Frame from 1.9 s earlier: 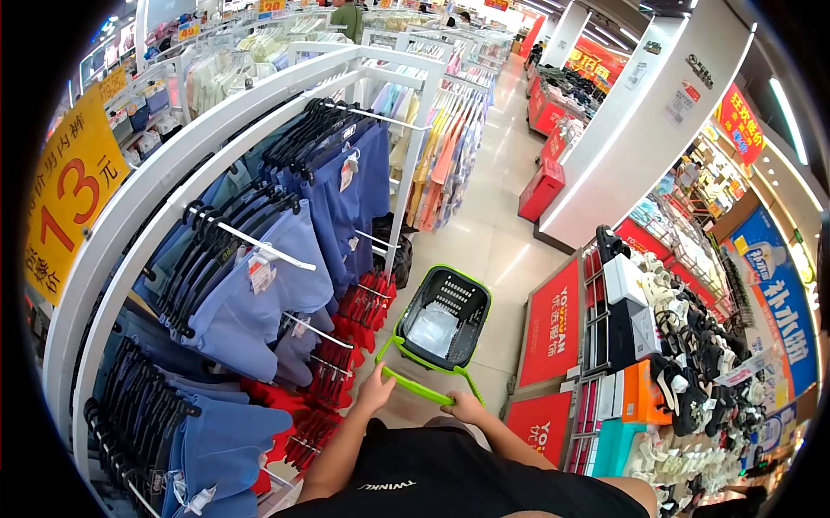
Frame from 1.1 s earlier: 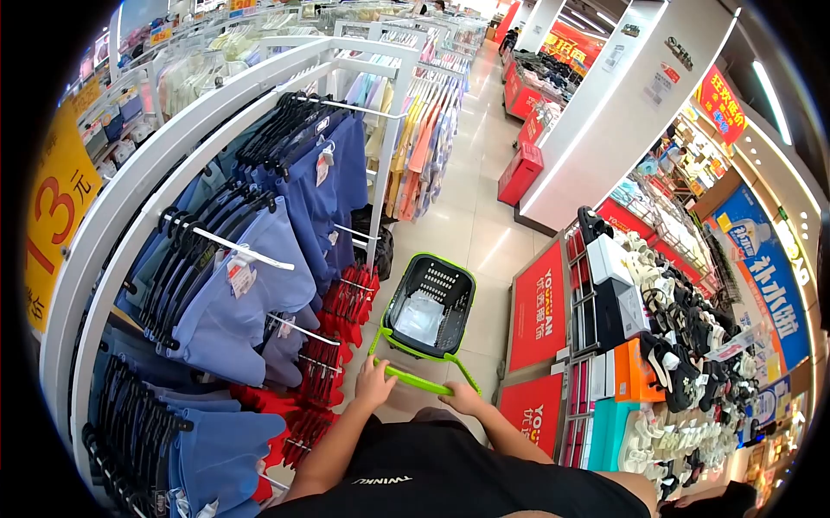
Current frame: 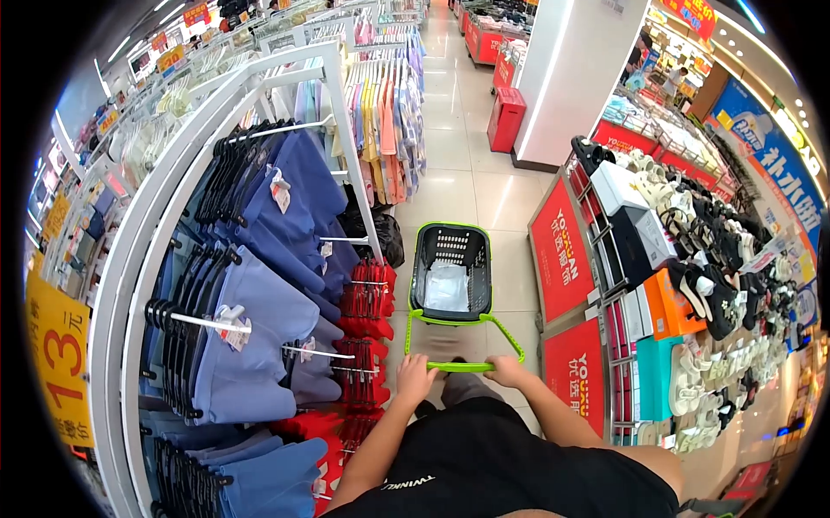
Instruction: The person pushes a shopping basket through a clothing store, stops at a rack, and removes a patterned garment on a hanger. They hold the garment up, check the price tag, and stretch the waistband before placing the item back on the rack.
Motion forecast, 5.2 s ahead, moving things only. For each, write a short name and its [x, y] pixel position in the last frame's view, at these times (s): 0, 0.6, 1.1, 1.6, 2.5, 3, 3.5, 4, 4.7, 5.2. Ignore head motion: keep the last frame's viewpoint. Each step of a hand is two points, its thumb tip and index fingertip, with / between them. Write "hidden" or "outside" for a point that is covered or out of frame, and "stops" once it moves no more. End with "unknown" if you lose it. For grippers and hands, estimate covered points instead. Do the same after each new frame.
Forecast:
black shopping basket with green handle: [450, 273] [463, 235] [477, 209] [481, 200] [479, 179] [486, 188] [480, 186] [460, 174] [437, 155] [437, 152]
left hand: [436, 371]/[426, 359] [453, 348]/[444, 341] [477, 284]/[464, 283] [483, 259]/[471, 254] [471, 258]/[465, 253] [474, 264]/[469, 257] [470, 251]/[462, 245] [455, 233]/[450, 230] [437, 193]/[436, 190] [441, 180]/[441, 177]
right hand: [484, 376]/[488, 365] [487, 346]/[488, 340] [492, 294]/[491, 289] [493, 261]/[491, 258] [495, 250]/[497, 250] [512, 260]/[511, 254] [520, 255]/[519, 246] [501, 249]/[503, 250] [481, 206]/[484, 211] [480, 190]/[484, 192]

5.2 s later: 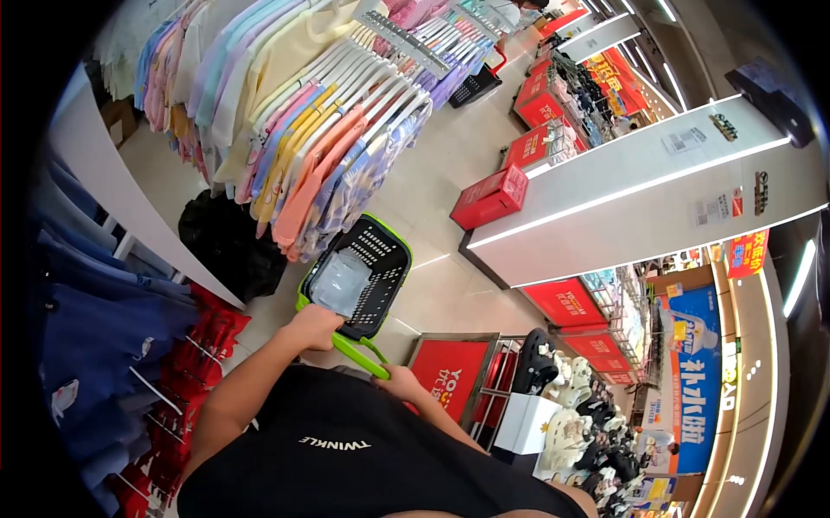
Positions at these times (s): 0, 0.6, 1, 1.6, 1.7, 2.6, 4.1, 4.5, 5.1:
black shopping basket with green handle: [357, 276] [341, 284] [335, 287] [356, 272] [365, 265] [433, 217] [457, 204] [464, 196] [464, 196]
blue and white patterned top: [370, 179] [370, 179] [370, 179] [370, 179] [370, 179] [370, 179] [382, 155] [394, 160] [380, 165]
left hand: [329, 340]/[332, 332] [325, 340]/[327, 331] [325, 339]/[326, 330] [337, 337]/[339, 327] [339, 338]/[341, 325] [414, 265]/[408, 253] [404, 151]/[406, 139] [409, 157]/[412, 146] [386, 161]/[386, 148]
right hand: [372, 379]/[377, 373] [360, 369]/[363, 352] [357, 363]/[362, 345] [368, 354]/[374, 339] [374, 347]/[380, 334] [427, 268]/[428, 271] [436, 259]/[430, 265] [450, 172]/[447, 163] [419, 141]/[421, 133]

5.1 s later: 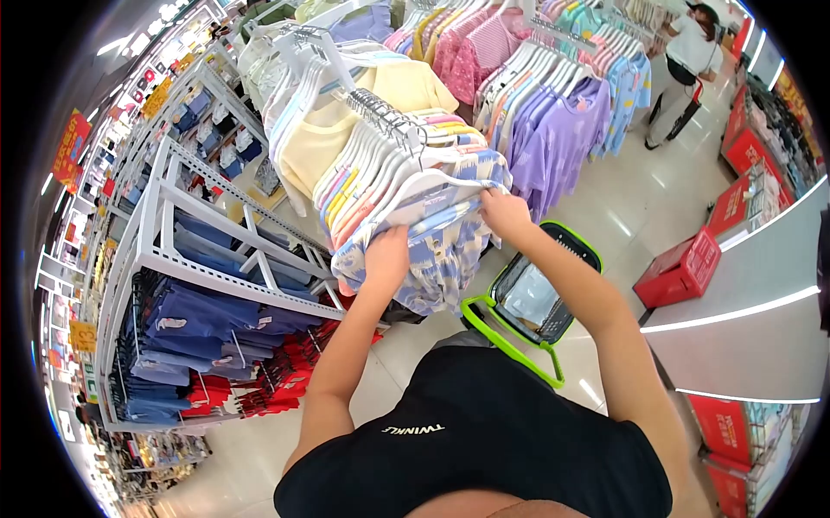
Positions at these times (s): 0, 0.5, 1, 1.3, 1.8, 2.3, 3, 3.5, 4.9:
black shopping basket with green handle: [541, 287] [541, 287] [541, 287] [541, 287] [541, 287] [541, 287] [567, 245] [560, 245] [566, 251]
left hand: [402, 243]/[405, 229] [403, 242]/[403, 233] [398, 243]/[398, 238] [393, 244]/[395, 241] [396, 253]/[399, 245] [384, 237]/[376, 220] [360, 264]/[350, 257] [363, 277]/[354, 275] [467, 383]/[465, 386]
right hand: [482, 211]/[486, 201] [463, 211]/[462, 202] [477, 219]/[482, 200] [483, 218]/[491, 205] [485, 213]/[496, 203] [518, 247]/[518, 234] [525, 344]/[530, 351] [543, 312]/[550, 308] [593, 202]/[592, 189]

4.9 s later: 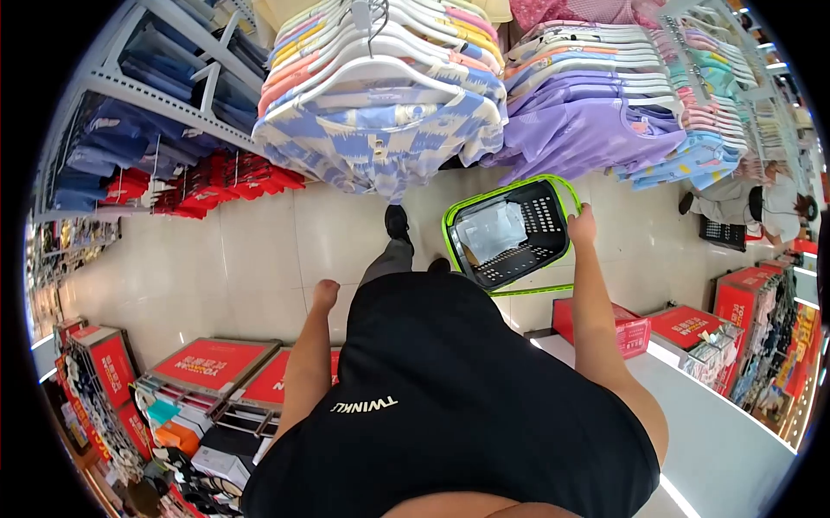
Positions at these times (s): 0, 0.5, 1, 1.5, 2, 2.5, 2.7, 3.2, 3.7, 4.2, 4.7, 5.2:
black shopping basket with green handle: [507, 234] [501, 239] [501, 242] [506, 246] [504, 249] [496, 251] [487, 257] [468, 273] [449, 275] [455, 260] [485, 244] [487, 239]
left hand: [338, 284]/[335, 285] [354, 322]/[353, 323] [360, 299]/[359, 302] [365, 297]/[364, 298] [366, 312]/[366, 313] [355, 310]/[353, 312] [339, 296]/[339, 295] [317, 333]/[318, 337] [324, 336]/[326, 337] [331, 326]/[333, 328] [347, 327]/[348, 328] [373, 379]/[368, 383]
right hand: [571, 214]/[581, 203] [565, 211]/[575, 201] [558, 226]/[569, 212] [511, 242]/[510, 235] [524, 240]/[524, 238] [526, 249]/[532, 250] [500, 257]/[510, 257] [395, 295]/[405, 294] [395, 269]/[406, 268] [488, 247]/[497, 247] [554, 233]/[565, 224] [554, 225]/[558, 219]

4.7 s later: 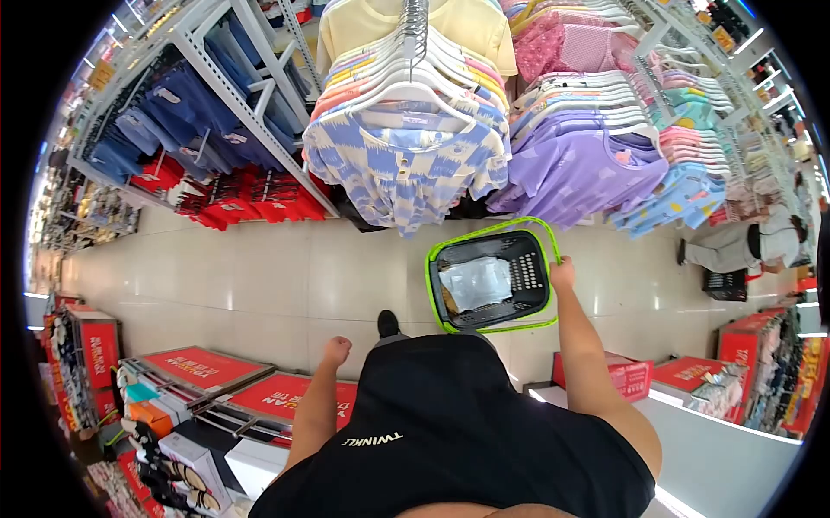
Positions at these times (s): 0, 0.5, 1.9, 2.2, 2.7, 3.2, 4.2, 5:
blue and white patterned top: [406, 168] [406, 168] [406, 168] [406, 168] [401, 164] [405, 179] [409, 199] [413, 212]
left hand: [350, 341]/[350, 344] [368, 389]/[362, 395] [362, 335]/[355, 334] [328, 183]/[316, 177] [345, 114]/[338, 105] [315, 126]/[317, 124] [335, 179]/[342, 178] [365, 176]/[366, 178]
right hand: [552, 263]/[563, 257] [553, 263]/[558, 260] [494, 319]/[493, 322] [515, 263]/[513, 269] [461, 124]/[474, 109] [487, 148]/[495, 143] [481, 171]/[484, 167] [473, 224]/[473, 226]

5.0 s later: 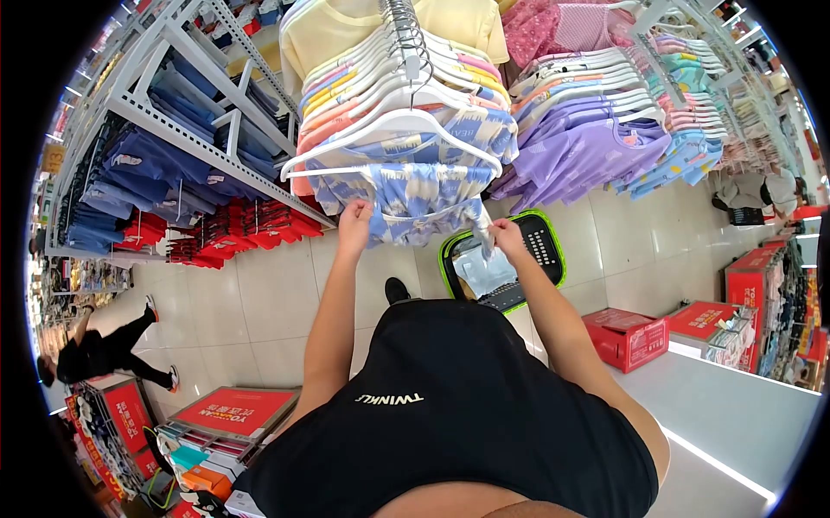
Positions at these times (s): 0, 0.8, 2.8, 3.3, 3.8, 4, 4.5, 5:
blue and white patterned top: [423, 223] [379, 279] hidden hidden [433, 149] [433, 184] [462, 221] [421, 239]
left hand: [371, 203]/[371, 205] [326, 257]/[325, 258] unknown
right hand: [488, 227]/[488, 228] [429, 262]/[432, 259] unknown

